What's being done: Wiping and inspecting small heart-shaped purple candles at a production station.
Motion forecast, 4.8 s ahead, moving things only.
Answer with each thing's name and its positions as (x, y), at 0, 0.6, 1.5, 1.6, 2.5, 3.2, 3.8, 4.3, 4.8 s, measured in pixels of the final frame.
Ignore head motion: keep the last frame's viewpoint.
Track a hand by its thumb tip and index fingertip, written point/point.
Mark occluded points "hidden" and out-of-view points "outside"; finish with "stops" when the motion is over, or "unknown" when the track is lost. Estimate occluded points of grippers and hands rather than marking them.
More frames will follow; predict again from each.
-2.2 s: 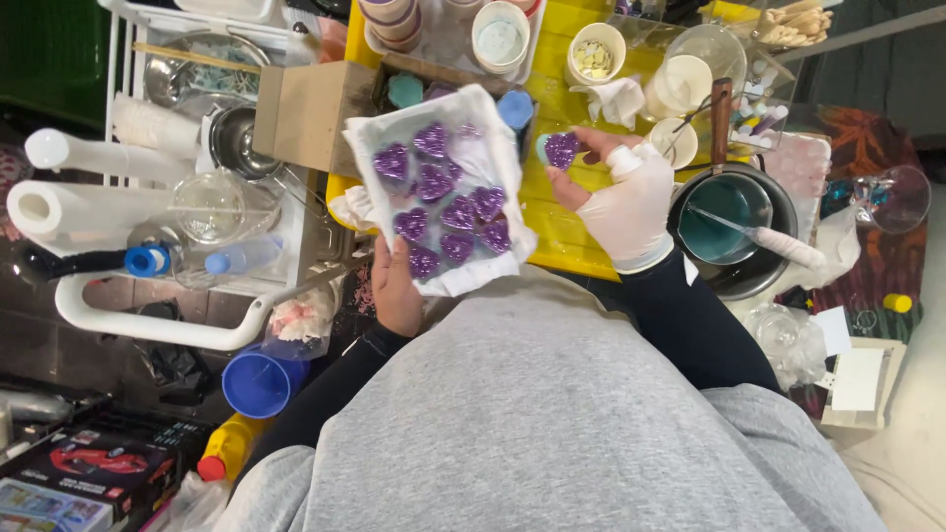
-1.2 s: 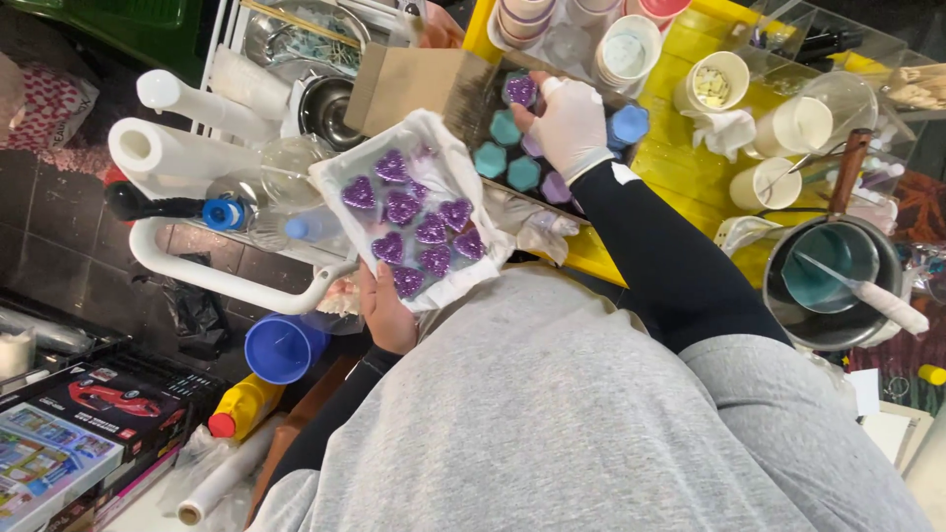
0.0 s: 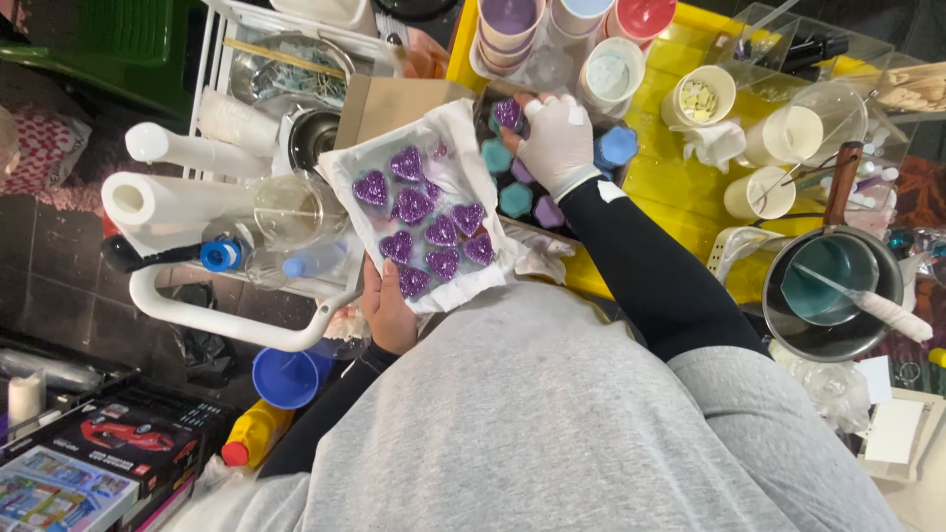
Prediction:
tissue-lined tray of purple heart candles: (418, 210) (432, 204) (497, 184) (506, 186) (531, 207) (530, 218) (538, 222) stops
purple glitter heart candle: (440, 231) (452, 225) (514, 212) (524, 214) (554, 231) (555, 239) (557, 245) (570, 253) (575, 250)
left hand: (390, 264)/(383, 233) (399, 256)/(392, 224) (460, 238)/(455, 204) (468, 236)/(465, 203) (501, 262)/(486, 227) (505, 275)/(492, 239) (505, 270)/(495, 233) stops
right hand: (505, 134)/(519, 97) (512, 132)/(525, 95) (564, 223)/(575, 187) (566, 226)/(583, 186) (597, 245)/(608, 205) (593, 251)/(609, 209) (591, 266)/(581, 227) (583, 282)/(574, 236) (581, 281)/(579, 237)

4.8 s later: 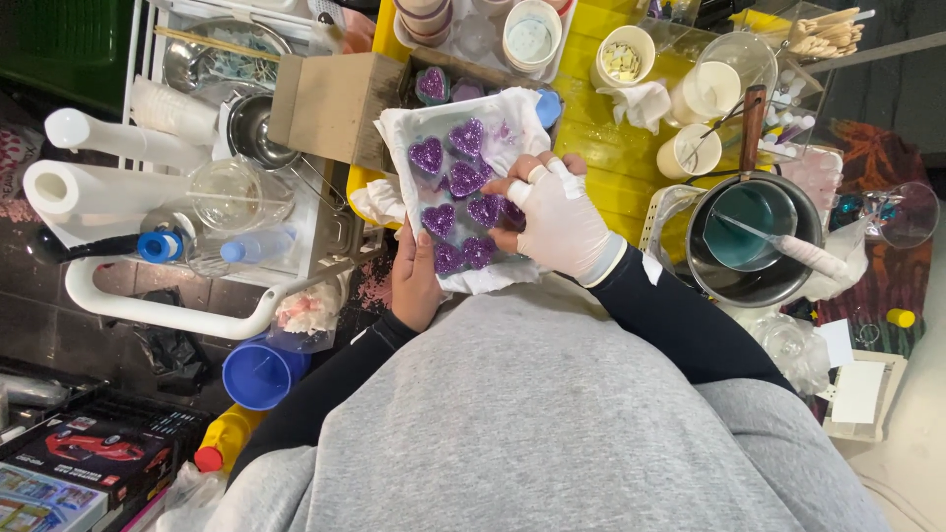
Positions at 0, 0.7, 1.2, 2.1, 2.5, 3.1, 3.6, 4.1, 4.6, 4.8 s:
tissue-lined tray of purple heart candles: (466, 192) (457, 188) (470, 185) (486, 190) (531, 201) (610, 220) (600, 215) (594, 217) (589, 198) (589, 198)
purple glitter heart candle: (485, 210) (505, 161) (523, 159) (588, 162) (622, 173) (702, 212) (678, 218) (656, 216) (586, 218) (531, 215)
left hand: (426, 236)/(421, 202) (415, 238)/(415, 207) (426, 232)/(420, 198) (440, 224)/(436, 189) (487, 226)/(489, 193) (585, 226)/(578, 195) (577, 218)/(574, 194) (572, 224)/(584, 232) (524, 227)/(528, 208) (497, 231)/(506, 194)
right hand: (495, 240)/(486, 197) (509, 197)/(509, 146) (525, 192)/(526, 144) (580, 192)/(604, 143) (608, 200)/(643, 152) (679, 237)/(724, 187) (656, 245)/(687, 201) (638, 245)/(660, 203) (574, 246)/(590, 200) (525, 248)/(532, 197)

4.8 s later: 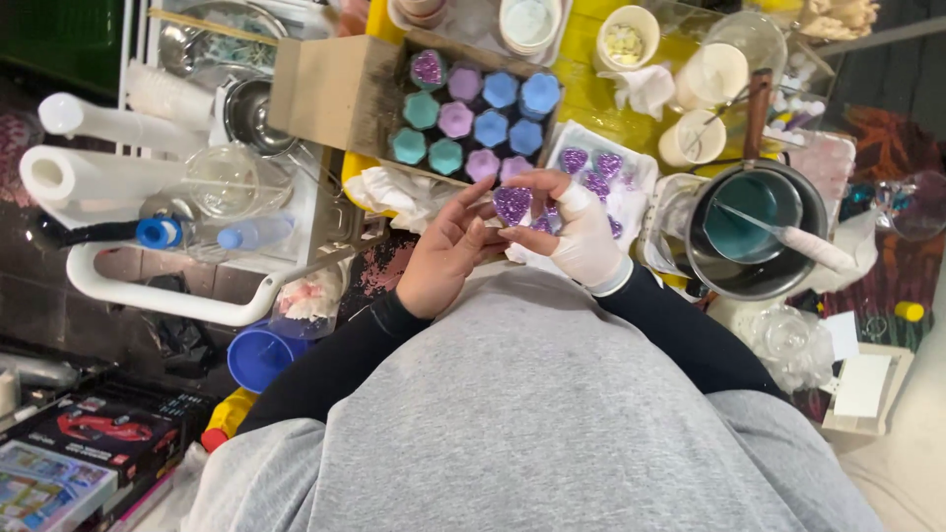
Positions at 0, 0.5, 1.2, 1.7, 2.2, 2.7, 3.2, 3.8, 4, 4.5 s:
purple glitter heart candle: (511, 204) (387, 217) (275, 231) (288, 215) (366, 196) (468, 192) (477, 176) (488, 202) (492, 203) (511, 194)
crumpled white wiping tissue: (393, 192) (393, 192) (382, 196) (398, 190) (448, 187) (490, 202) (489, 218) (526, 188) (514, 192) (526, 189)
left hand: (477, 220)/(489, 182) (373, 229)/(384, 195) (261, 256)/(266, 206) (284, 241)/(286, 195) (391, 225)/(355, 181) (480, 215)/(455, 179) (483, 196)/(467, 166) (491, 232)/(482, 182) (496, 232)/(485, 176) (500, 221)/(476, 141)
right hand: (506, 237)/(512, 185) (395, 253)/(384, 191) (350, 196)/(345, 180) (368, 166)/(370, 148) (429, 151)/(417, 132) (495, 225)/(462, 157) (510, 228)/(486, 195) (552, 189)/(542, 136) (536, 212)/(527, 153) (550, 212)/(545, 152)

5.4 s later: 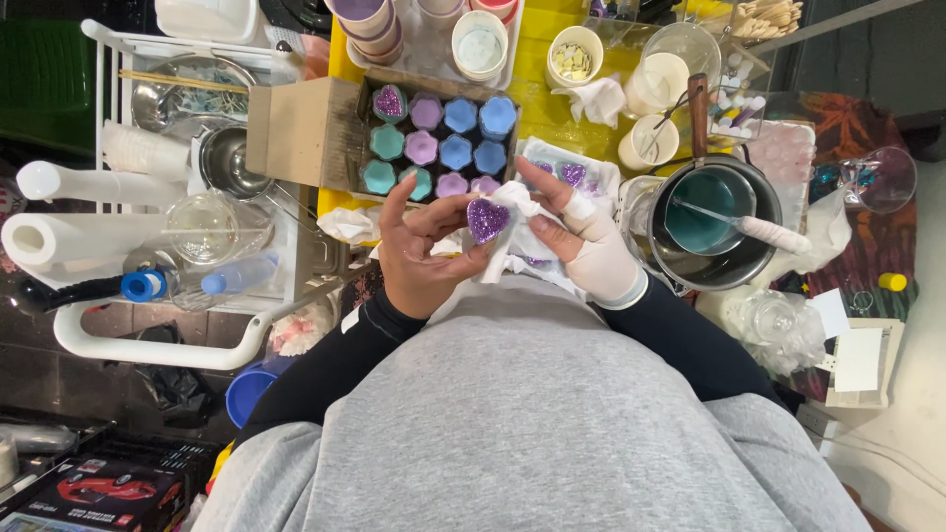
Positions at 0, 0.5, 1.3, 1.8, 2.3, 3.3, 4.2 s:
purple glitter heart candle: (486, 219) (476, 220) (476, 202) (474, 197) (471, 178) (492, 199) (462, 189)
crumpled white wiping tissue: (513, 211) (517, 203) (522, 207) (511, 213) (501, 216) (505, 164) (516, 200)
left hand: (489, 246)/(412, 173) (484, 245)/(400, 175) (466, 229)/(427, 151) (465, 214)/(454, 192) (492, 210)/(453, 146) (491, 221)/(479, 165) (483, 212)/(450, 157)
right hand: (532, 225)/(522, 168) (541, 205)/(549, 141) (551, 207)/(557, 138) (524, 242)/(533, 166) (508, 247)/(521, 178) (525, 196)/(533, 134) (541, 203)/(552, 131)

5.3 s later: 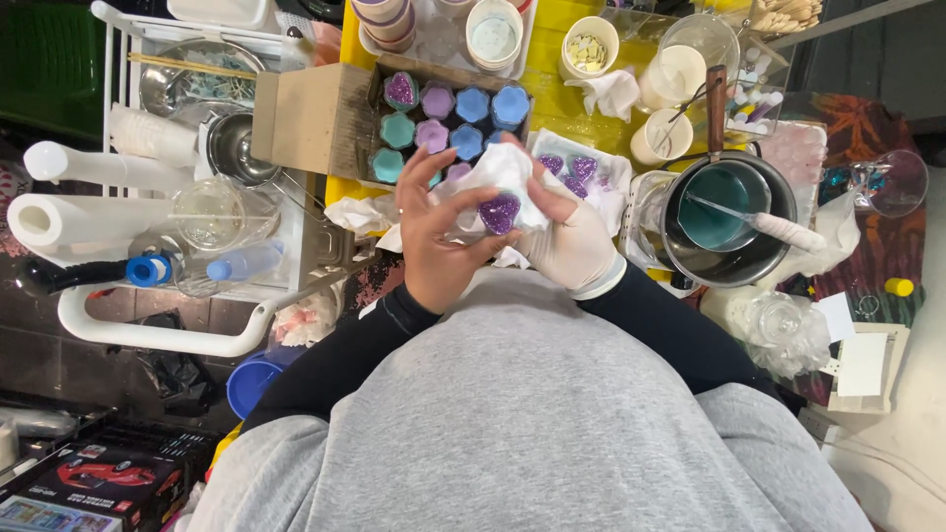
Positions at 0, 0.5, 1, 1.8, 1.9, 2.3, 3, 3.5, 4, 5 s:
purple glitter heart candle: (498, 213) (470, 210) (486, 216) (481, 220) (483, 222) (498, 226) (484, 223) (475, 216) (483, 224) (486, 216)
crumpled white wiping tissue: (500, 180) (524, 205) (500, 193) (513, 198) (511, 202) (521, 197) (514, 204) (515, 228) (518, 204) (513, 190)
left hand: (518, 235)/(495, 194) (490, 229)/(463, 195) (511, 238)/(474, 209) (507, 244)/(487, 193) (509, 245)/(486, 193) (516, 250)/(503, 192) (519, 242)/(477, 204) (512, 237)/(463, 201) (522, 247)/(467, 204) (501, 240)/(468, 189)
right hand: (537, 182)/(510, 139) (546, 203)/(525, 154) (526, 194)/(497, 162) (522, 214)/(507, 159) (516, 223)/(506, 159) (515, 225)/(515, 152) (528, 222)/(511, 194) (528, 238)/(503, 213) (531, 208)/(511, 174) (510, 210)/(502, 163)

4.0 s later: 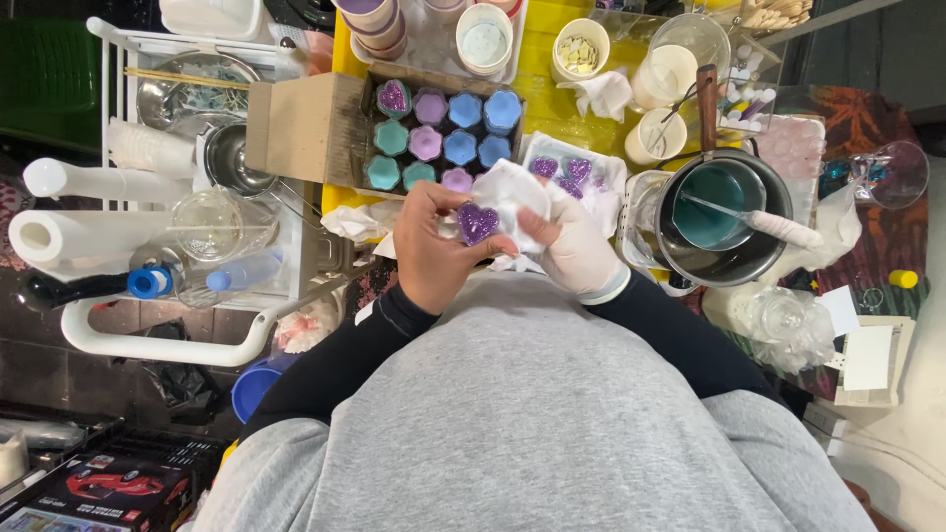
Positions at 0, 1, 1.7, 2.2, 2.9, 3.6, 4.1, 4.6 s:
purple glitter heart candle: (393, 96) (393, 96) (393, 96) (393, 96) (393, 96) (389, 84) (470, 169) (479, 211)
purple glitter heart candle: (476, 223) (479, 215) (380, 129) (382, 123) hidden hidden (384, 125) (384, 125)
crumpled white wiping tissue: (511, 202) (507, 188) (515, 211) (512, 212) (513, 213) (515, 215) (509, 165) (504, 187)
left hand: (516, 246)/(460, 203) (495, 239)/(461, 188) (398, 144)/(369, 117) (400, 140)/(367, 115) (408, 94)/(370, 72) (401, 89)/(383, 65) (478, 184)/(466, 143) (484, 227)/(479, 186)
right hand: (524, 206)/(504, 172) (503, 209)/(495, 161) (526, 209)/(527, 169) (524, 209)/(525, 174) (526, 211)/(524, 179) (526, 212)/(524, 181) (515, 177)/(507, 143) (491, 184)/(481, 170)

